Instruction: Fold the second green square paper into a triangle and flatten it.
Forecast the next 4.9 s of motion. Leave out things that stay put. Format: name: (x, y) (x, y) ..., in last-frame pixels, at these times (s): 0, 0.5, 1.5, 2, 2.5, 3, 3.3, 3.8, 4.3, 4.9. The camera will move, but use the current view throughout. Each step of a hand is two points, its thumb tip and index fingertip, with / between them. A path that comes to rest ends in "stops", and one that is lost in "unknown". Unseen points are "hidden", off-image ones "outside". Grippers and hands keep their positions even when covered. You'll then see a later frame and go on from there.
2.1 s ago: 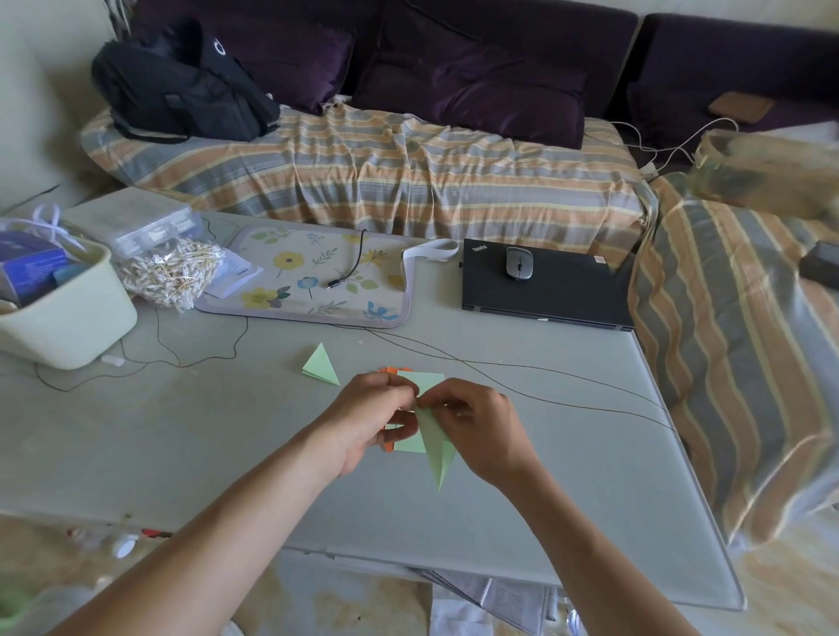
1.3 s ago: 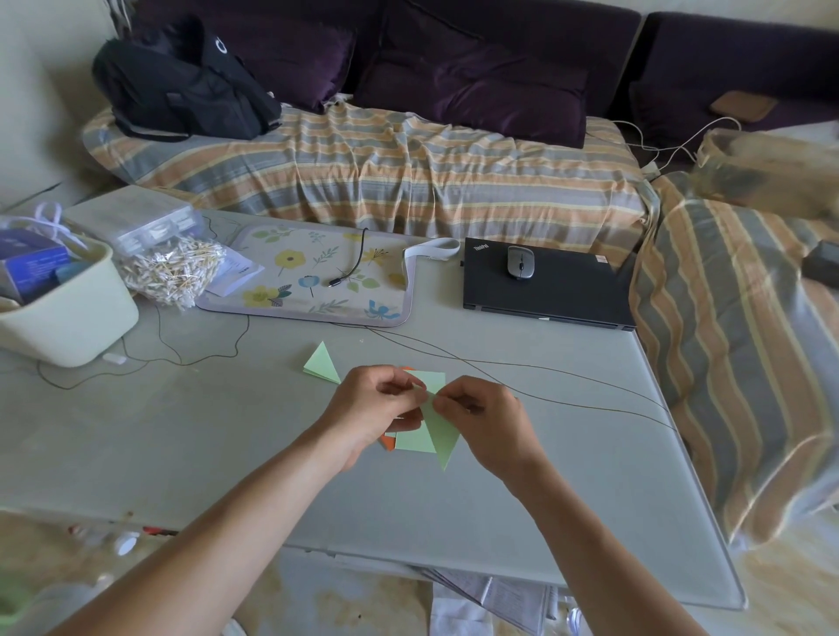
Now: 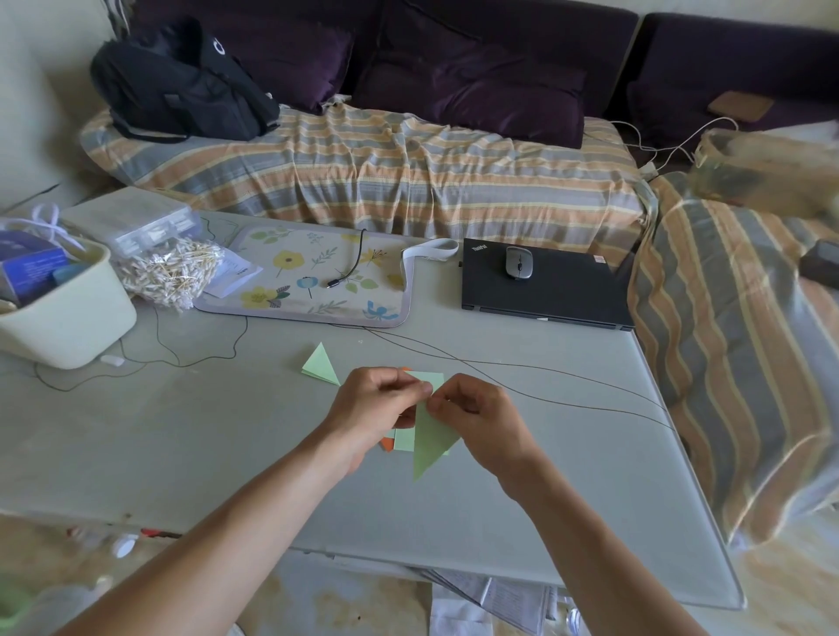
green paper folded into a small triangle: (431, 438) (438, 414) (430, 426) (423, 407) (417, 411) (414, 407) (417, 413) (431, 432) stops
left hand: (431, 385)/(428, 394) (432, 405)/(431, 411) (433, 403)/(427, 410) (418, 388)/(419, 397) (429, 395)/(426, 397) (422, 376)/(417, 386) (416, 372)/(410, 375) (428, 384)/(425, 391) stops
right hand: (431, 400)/(434, 412) (446, 391)/(445, 399) (444, 394)/(441, 401) (453, 387)/(451, 396) (433, 403)/(436, 416) (431, 399)/(437, 412) (436, 405)/(442, 417) (435, 394)/(436, 409) (429, 392)/(430, 408) (437, 391)/(435, 407)

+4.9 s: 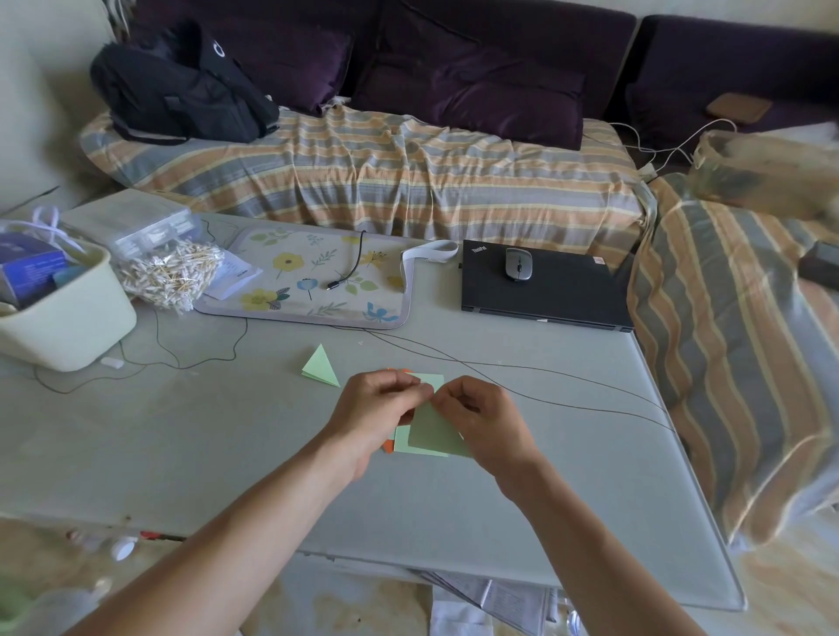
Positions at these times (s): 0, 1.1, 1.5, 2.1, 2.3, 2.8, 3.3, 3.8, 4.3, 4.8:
green paper folded into a small triangle: (431, 431) (423, 418) (425, 417) (415, 400) (415, 398) (414, 396) (442, 411) (435, 447) (446, 457) (435, 438)
left hand: (431, 389)/(428, 395) (426, 384)/(424, 400) (430, 388)/(427, 402) (427, 386)/(426, 395) (423, 383)/(424, 393) (417, 375)/(419, 384) (425, 411)/(425, 415) (419, 408)/(423, 413) (413, 412)/(420, 417) (411, 396)/(420, 406)
right hand: (437, 393)/(435, 409) (436, 397)/(434, 414) (436, 396)/(436, 414) (438, 401)/(434, 415) (436, 401)/(432, 414) (448, 397)/(443, 410) (456, 390)/(449, 398) (443, 412)/(442, 421) (440, 412)/(440, 419) (440, 403)/(441, 417)

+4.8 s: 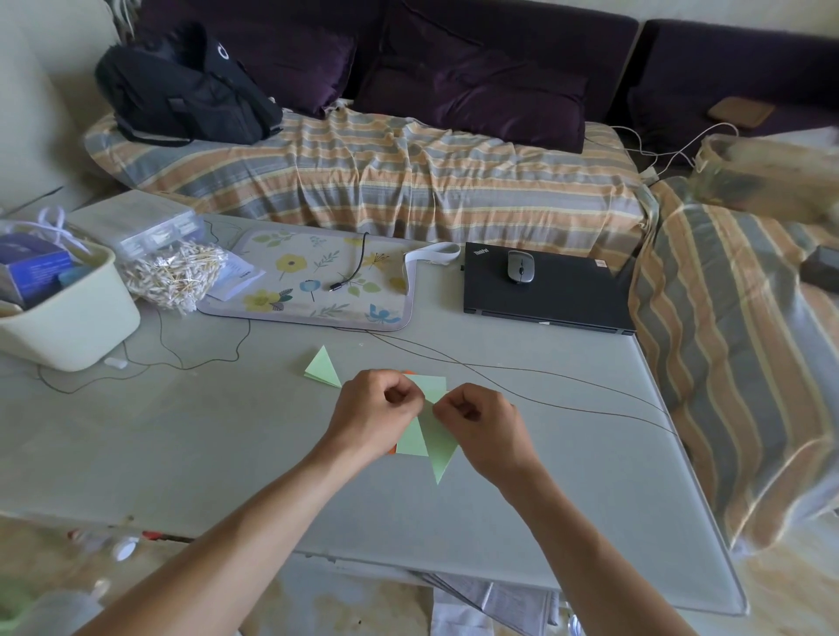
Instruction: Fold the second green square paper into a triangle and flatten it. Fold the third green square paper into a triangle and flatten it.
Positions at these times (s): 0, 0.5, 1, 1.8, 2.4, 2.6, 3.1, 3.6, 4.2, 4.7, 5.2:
green paper folded into a small triangle: (438, 441) (434, 434) (424, 420) (399, 402) (331, 375) stops
green square paper sheet: (419, 416) (419, 416) (419, 416) (419, 416) (419, 416) (419, 416) (408, 409) (411, 408) (389, 413) (414, 423) (415, 419)
left hand: (414, 398)/(423, 409) (415, 393)/(420, 405) (410, 386)/(412, 393) (392, 431)/(383, 450) (322, 432)/(317, 448) (311, 432)/(309, 447) (340, 430)/(336, 443) (359, 426)/(357, 444) (376, 400)/(379, 402) (390, 398)/(400, 398) (420, 390)/(405, 375)
right hand: (443, 406)/(444, 419) (447, 403)/(443, 416) (454, 413)/(449, 420) (427, 414)/(421, 413) (353, 390)/(348, 383) (375, 388)/(360, 381) (405, 410)/(426, 385) (402, 418)/(429, 391) (395, 400)/(419, 373) (438, 409)/(428, 400) (427, 426)/(422, 404)

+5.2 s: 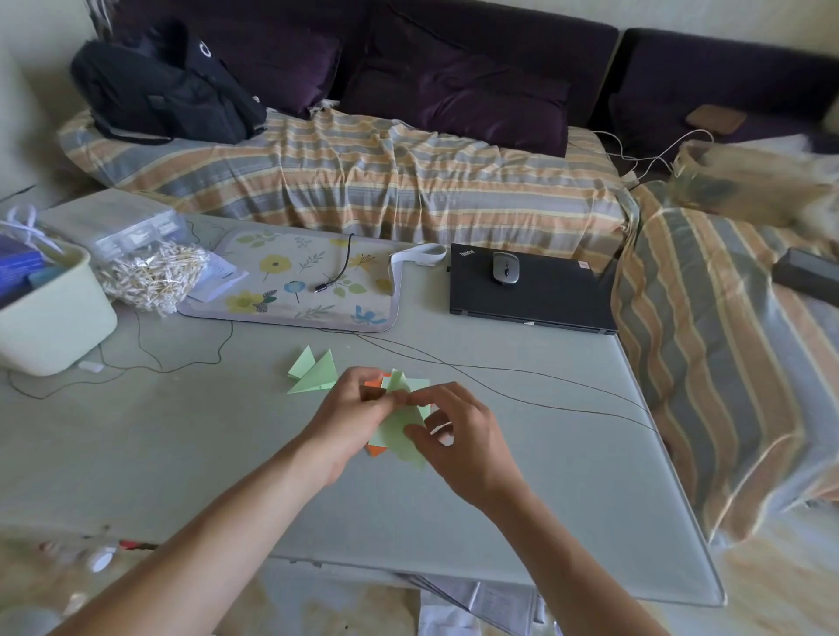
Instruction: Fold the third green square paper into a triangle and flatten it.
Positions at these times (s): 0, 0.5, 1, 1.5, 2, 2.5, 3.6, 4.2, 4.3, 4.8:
green square paper sheet: (400, 420) (401, 420) (390, 449) (393, 453) (391, 438) (381, 438) (418, 442) (438, 449) (438, 449) (422, 429)
left hand: (406, 390)/(390, 376) (388, 393)/(389, 386) (375, 412)/(407, 422) (374, 419)/(405, 427) (387, 404)/(392, 402) (390, 402)/(389, 396) (417, 402)/(420, 395) (449, 422)/(428, 425) (452, 422)/(428, 424) (416, 397)/(402, 413)
right hand: (412, 427)/(407, 405) (440, 401)/(437, 385) (427, 433)/(409, 422) (460, 437)/(412, 427) (433, 434)/(411, 433) (421, 450)/(414, 441) (422, 397)/(427, 415) (432, 387)/(434, 414) (433, 387)/(435, 413) (424, 395)/(422, 399)

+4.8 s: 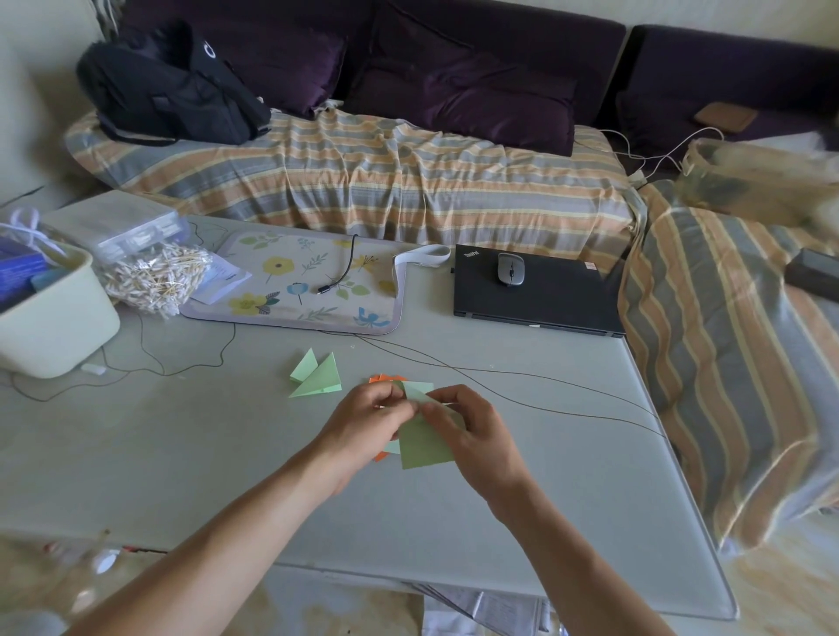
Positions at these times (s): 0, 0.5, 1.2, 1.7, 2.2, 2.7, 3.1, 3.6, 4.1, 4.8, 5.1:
green square paper sheet: (425, 437) (427, 435) (400, 443) (404, 437) (410, 429) (416, 426) (417, 426) (418, 427) (419, 429) (425, 436) (422, 439)
left hand: (419, 403)/(405, 418) (428, 405)/(412, 420) (406, 418)/(410, 420) (417, 412)/(425, 404) (416, 400)/(424, 393) (418, 395)/(425, 387) (419, 398)/(426, 388) (420, 400)/(429, 389) (423, 401)/(427, 391) (419, 403)/(429, 407) (423, 409)/(426, 415)
right hand: (427, 400)/(425, 404) (434, 402)/(434, 405) (431, 423)/(430, 418) (438, 411)/(442, 419) (438, 394)/(446, 400) (444, 389)/(447, 405) (445, 387)/(451, 403) (452, 384)/(456, 399) (456, 383)/(457, 398) (445, 396)/(453, 415) (441, 400)/(446, 415)

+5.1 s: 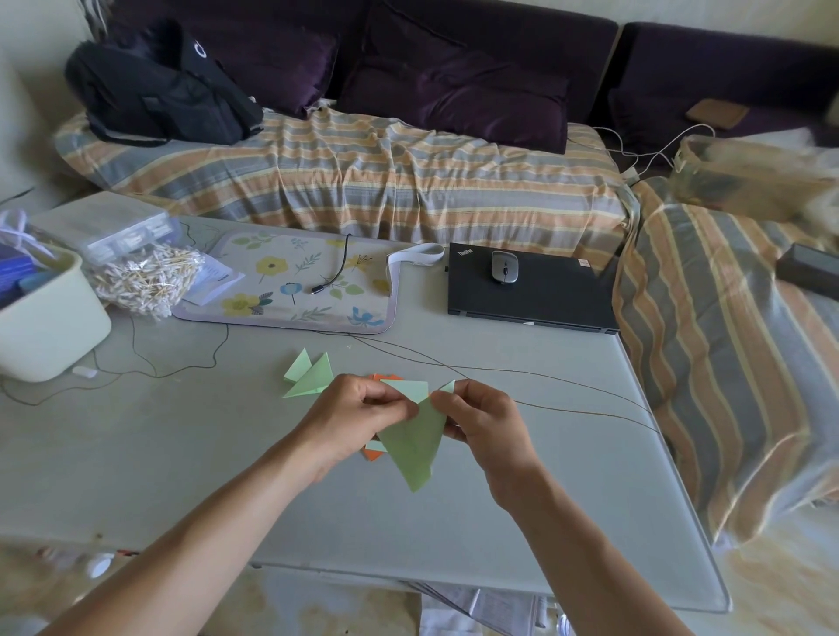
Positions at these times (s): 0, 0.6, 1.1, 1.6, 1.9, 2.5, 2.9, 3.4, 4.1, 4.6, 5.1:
green square paper sheet: (416, 438) (417, 441) (420, 435) (424, 435) (421, 432) (424, 423) (419, 418) (414, 410) (411, 418) (415, 446) (413, 439)
left hand: (416, 407)/(419, 413) (415, 413)/(420, 418) (417, 403)/(420, 410) (423, 399)/(433, 394) (417, 392)/(429, 386) (414, 396)/(423, 382) (410, 396)/(415, 380) (404, 391)/(402, 380) (396, 406)/(409, 402) (403, 393)/(400, 405) (378, 370)/(381, 388)
right hand: (434, 398)/(440, 413) (450, 384)/(444, 397) (439, 391)/(436, 409) (442, 389)/(440, 407) (437, 389)/(432, 407) (446, 383)/(430, 401) (436, 391)/(425, 403) (428, 402)/(423, 415) (432, 411)/(428, 420) (417, 413)/(422, 431) (422, 420)/(421, 430)

